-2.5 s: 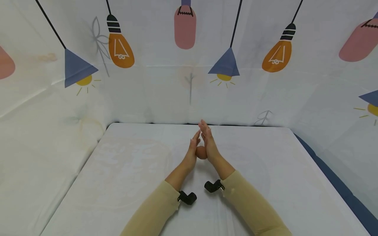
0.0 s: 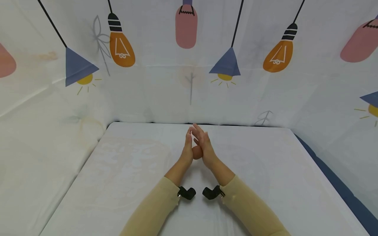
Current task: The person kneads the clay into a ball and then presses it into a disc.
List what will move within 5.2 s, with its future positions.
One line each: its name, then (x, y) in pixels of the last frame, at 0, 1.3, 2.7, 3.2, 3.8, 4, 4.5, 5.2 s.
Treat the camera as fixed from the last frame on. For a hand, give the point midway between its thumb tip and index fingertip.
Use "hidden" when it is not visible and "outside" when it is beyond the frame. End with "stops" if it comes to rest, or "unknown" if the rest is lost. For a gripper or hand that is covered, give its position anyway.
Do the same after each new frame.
left hand: (189, 130) (192, 129) (190, 130) (193, 129) (199, 133) (195, 130) (187, 127) (202, 133)
right hand: (200, 128) (198, 130) (199, 131) (203, 130) (207, 124) (202, 128) (197, 137) (209, 126)

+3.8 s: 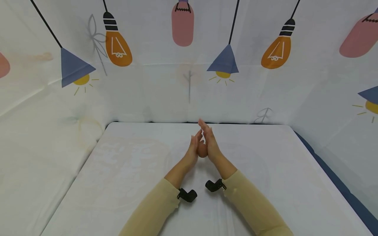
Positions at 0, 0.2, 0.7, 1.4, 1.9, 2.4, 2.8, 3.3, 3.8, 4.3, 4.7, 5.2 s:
brown clay ball: (203, 150) (200, 150) (195, 152) (203, 151) (199, 151) (200, 149) (204, 148) (199, 150) (197, 152) (202, 151) (202, 150) (198, 152)
left hand: (198, 132) (193, 129) (185, 126) (200, 132) (194, 128) (195, 130) (198, 132) (191, 128) (189, 129) (197, 134) (197, 132) (191, 127)
right hand: (205, 123) (201, 126) (195, 136) (207, 124) (202, 128) (209, 122) (209, 118) (198, 128) (198, 130) (206, 122) (204, 123) (199, 131)

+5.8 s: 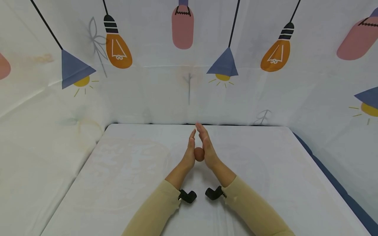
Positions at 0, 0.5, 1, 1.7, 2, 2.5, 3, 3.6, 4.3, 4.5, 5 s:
brown clay ball: (199, 154) (203, 153) (199, 154) (203, 153) (204, 152) (198, 154) (197, 156) (210, 146) (227, 139) (232, 138) hidden
left hand: (193, 133) (198, 136) (191, 131) (198, 135) (199, 135) (190, 131) (186, 131) (182, 128) (168, 129) (167, 129) (170, 138)
right hand: (202, 130) (207, 124) (200, 133) (211, 125) (208, 125) (199, 132) (196, 136) (211, 126) (229, 120) (234, 120) (233, 124)

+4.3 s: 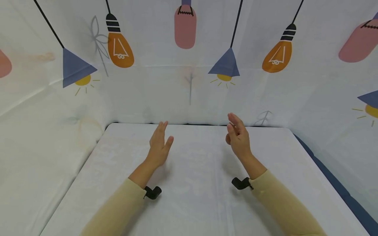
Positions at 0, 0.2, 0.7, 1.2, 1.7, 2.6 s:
left hand: (169, 129) (168, 129) (170, 138) unknown
right hand: (231, 120) (235, 121) (235, 124) (219, 142) (214, 150) (211, 152)

